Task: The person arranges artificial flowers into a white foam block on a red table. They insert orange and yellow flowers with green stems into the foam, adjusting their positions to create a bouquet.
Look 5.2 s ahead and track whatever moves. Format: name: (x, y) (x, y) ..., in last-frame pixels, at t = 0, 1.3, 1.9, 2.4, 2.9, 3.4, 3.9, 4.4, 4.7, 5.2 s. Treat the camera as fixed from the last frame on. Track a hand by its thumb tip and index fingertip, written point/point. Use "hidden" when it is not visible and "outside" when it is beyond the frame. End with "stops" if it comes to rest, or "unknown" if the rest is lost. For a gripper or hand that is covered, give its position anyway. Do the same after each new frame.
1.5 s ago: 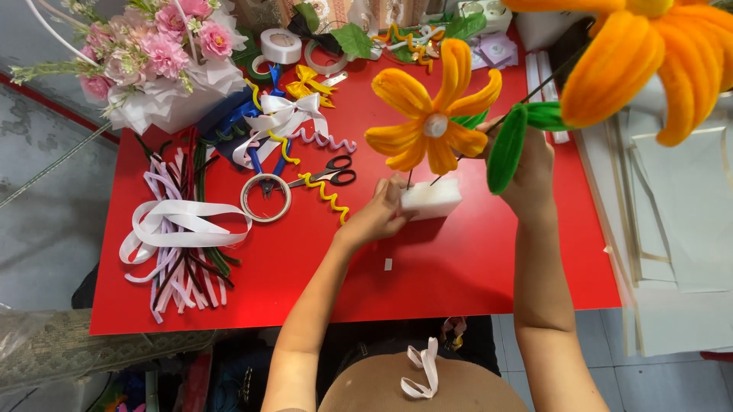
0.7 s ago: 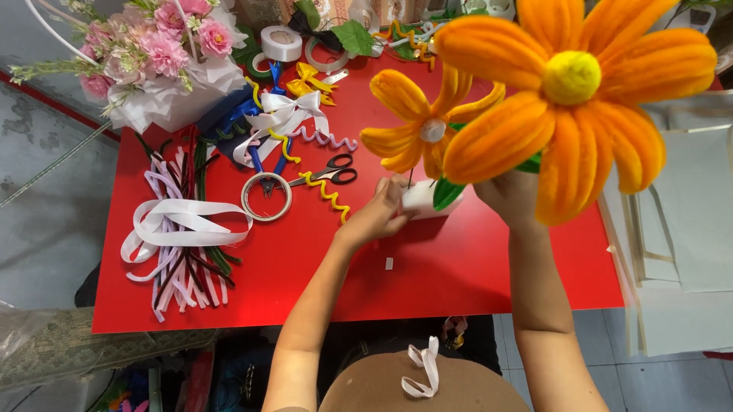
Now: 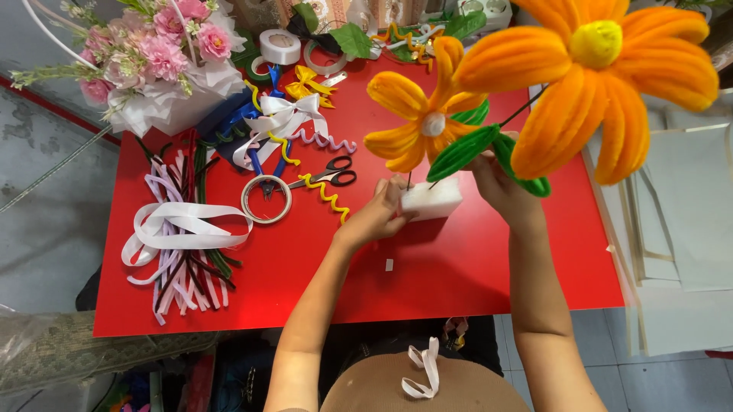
orange flower with white center: (433, 125) (433, 125) (433, 125) (433, 125) (433, 125) (433, 125) (433, 125) (433, 125) (426, 139) (435, 144)
large orange flower with yellow center: (590, 63) (605, 56) (604, 61) (610, 65) (592, 68) (557, 51) (544, 49) (505, 58) (498, 76) (515, 91)
left hand: (410, 216)/(403, 199) (409, 217)/(401, 199) (408, 219)/(401, 198) (406, 219)/(401, 199) (408, 219)/(399, 202) (409, 219)/(401, 201) (410, 219)/(403, 198) (409, 219)/(404, 198) (411, 220)/(406, 198) (416, 191)/(428, 183)
right hand: (450, 148)/(463, 153) (457, 145)/(459, 144) (448, 143)/(457, 146) (473, 151)/(484, 160) (459, 145)/(477, 152) (455, 135)/(458, 138) (458, 138)/(456, 125) (449, 145)/(449, 145) (440, 163)/(440, 157) (454, 171)/(455, 171)

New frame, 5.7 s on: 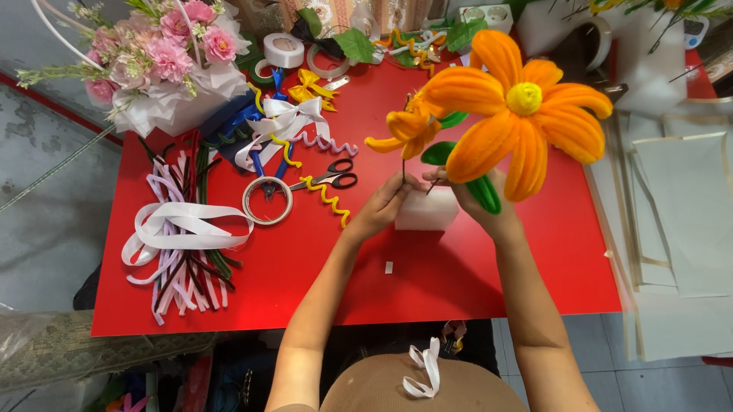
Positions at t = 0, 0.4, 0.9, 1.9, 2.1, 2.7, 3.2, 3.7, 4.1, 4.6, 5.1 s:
white foam block: (426, 211) (424, 214) (424, 214) (425, 219) (450, 208) (459, 194) (459, 196) (462, 202) (462, 198) (459, 196) (441, 204)
orange flower with white center: (412, 126) (422, 139) (412, 121) (414, 123) (422, 116) (428, 122) (427, 111) (428, 117) (430, 118) (425, 110) (432, 106)
large orange flower with yellow center: (521, 111) (517, 123) (523, 123) (527, 99) (521, 76) (526, 82) (524, 100) (516, 98) (514, 101) (520, 81) (532, 71)
left hand: (408, 185)/(423, 189) (427, 190)/(410, 130) (420, 113)/(406, 92) (424, 112)/(432, 96) (437, 113)/(438, 99) (443, 111)/(446, 102) (440, 90)/(430, 84) (427, 108)/(439, 85) (422, 107)/(442, 84) (432, 91)/(439, 71) (431, 88)/(434, 32)
right hand: (435, 170)/(435, 174) (430, 180)/(437, 174) (448, 183)/(443, 166) (580, 147)/(521, 111) (657, 127)/(564, 26) (546, 80)/(558, 53) (527, 105)/(551, 71) (517, 105)/(547, 80) (516, 110)/(549, 83) (537, 149)/(617, 6) (461, 184)/(452, 174)

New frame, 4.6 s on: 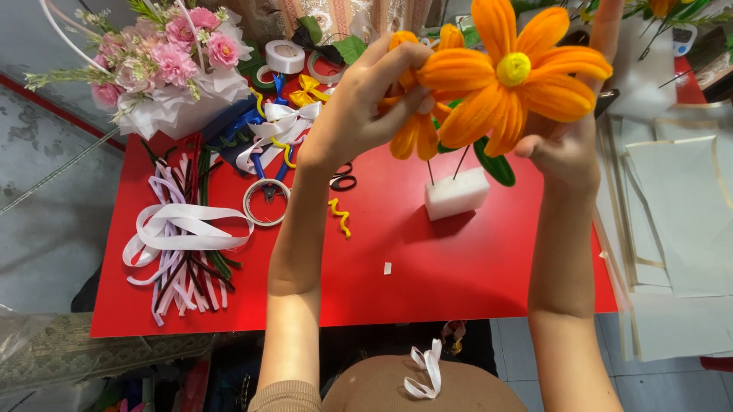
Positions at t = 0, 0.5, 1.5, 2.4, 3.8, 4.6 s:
white foam block: (456, 195) (439, 205) (440, 213) (435, 214) (426, 212) (427, 218)
orange flower with white center: (421, 106) (434, 103) (438, 132) (439, 118) (425, 90) (410, 86)
large orange flower with yellow center: (512, 80) (526, 73) (534, 120) (525, 124) (501, 118) (486, 104)
left hand: (428, 88)/(434, 68) (427, 86)/(429, 31) (431, 224)/(435, 190) (433, 208)/(437, 165) (455, 51)/(482, 13) (421, 224)/(426, 190)
right hand: (529, 145)/(602, 10) (458, 183)/(449, 173) (444, 188)/(447, 182) (438, 191)/(453, 194) (443, 197)/(461, 201) (431, 200)/(432, 193)

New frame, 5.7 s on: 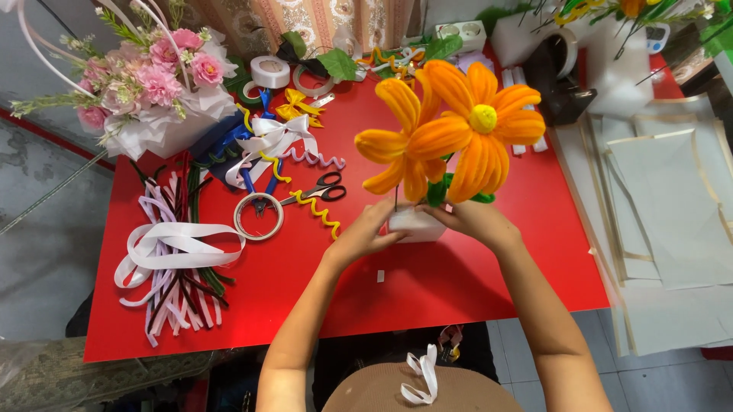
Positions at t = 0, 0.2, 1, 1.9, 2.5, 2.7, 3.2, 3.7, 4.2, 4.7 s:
white foam block: (415, 223) (412, 226) (396, 242) (419, 237) stops
orange flower with white center: (404, 143) (383, 143) (361, 130) stops
large orange flower with yellow center: (480, 127) (461, 131) (393, 120) stops
left hand: (410, 236)/(413, 205) (407, 240)/(409, 206) (381, 227)/(373, 220) (496, 84)/(505, 63) (512, 54)/(534, 37) (519, 50)/(539, 33) (518, 47)/(538, 33) (517, 55)/(538, 32) stops
right hand: (425, 214)/(436, 213) (421, 217)/(428, 215) (472, 179)/(467, 175) (545, 11)/(543, 10) outside outside outside outside outside outside

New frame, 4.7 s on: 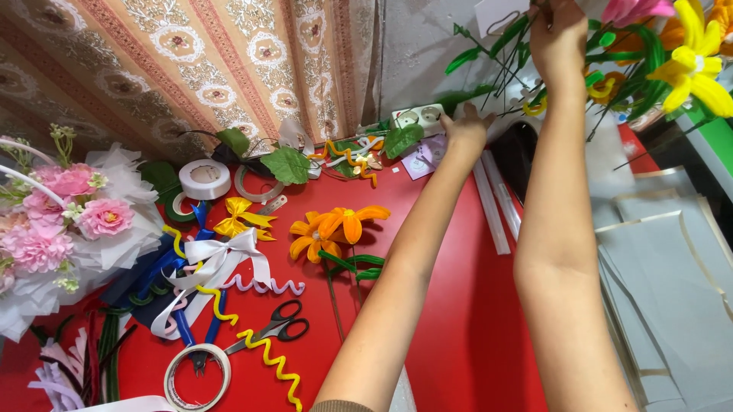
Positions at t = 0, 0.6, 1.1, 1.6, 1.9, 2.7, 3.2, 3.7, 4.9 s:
white foam block: (403, 394) (403, 394) (403, 394) (403, 394) (403, 394) (354, 394) (353, 376) stops
orange flower with white center: (314, 239) (314, 239) (314, 239) (314, 239) (314, 239) (314, 239) (314, 218) (284, 220) (301, 273)
large orange flower with yellow center: (350, 224) (350, 224) (350, 224) (350, 224) (350, 224) (350, 224) (359, 216) (359, 192) (399, 252)
orange flower with thick green stem: hidden outside (536, 40) (541, 121) (546, 211) (461, 311) (456, 328) (579, 389) outside
left hand: (478, 139)/(493, 114) (463, 141)/(489, 114) (466, 134)/(488, 114) (438, 205)/(460, 187) outside/(467, 392) outside/(315, 385) (337, 395)/(318, 344) outside/(330, 375) outside/(336, 396)
right hand: (542, 10)/(533, 11) outside unknown

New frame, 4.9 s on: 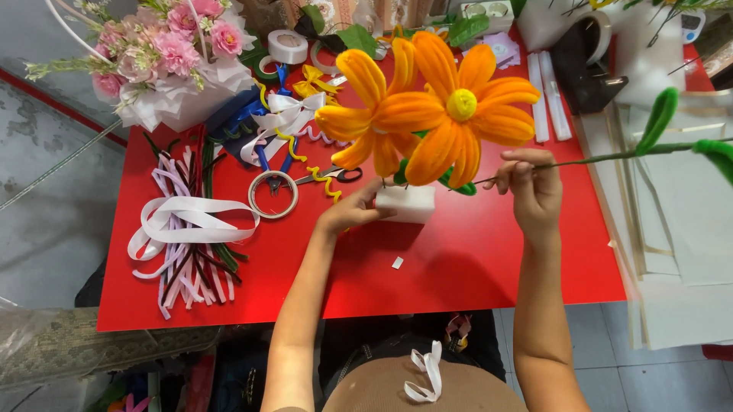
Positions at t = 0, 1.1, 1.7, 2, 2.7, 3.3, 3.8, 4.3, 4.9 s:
white foam block: (405, 204) (407, 204) (408, 205) (409, 204) (415, 212) (421, 212) (421, 215) (422, 219) hidden
orange flower with white center: (373, 120) (363, 121) (360, 124) (359, 127) (366, 141) (370, 139) (380, 145) (401, 171) (367, 197)
large orange flower with yellow center: (460, 111) (452, 112) (449, 112) (448, 112) (453, 122) (456, 120) (475, 129) (493, 142) (463, 182)
orange flower with thick green stem: (653, 149) (654, 84) (649, 74) (651, 74) (663, 64) (666, 64) (690, 85) (700, 82) (648, 74)
left hand: (395, 215)/(402, 186) (394, 215)/(399, 185) (395, 217)/(400, 185) (397, 218)/(401, 187) (408, 217)/(411, 184) (419, 214)/(420, 182) (426, 211)/(425, 181) (425, 208)/(424, 175) (416, 217)/(413, 199)
right hand: (522, 162)/(503, 153) (469, 166)/(463, 169) (465, 166)/(460, 163) (467, 171)/(459, 153) (464, 175)/(461, 166) (464, 186)/(459, 189) (459, 195)/(450, 196) (463, 200)/(456, 209) (474, 195)/(468, 178)

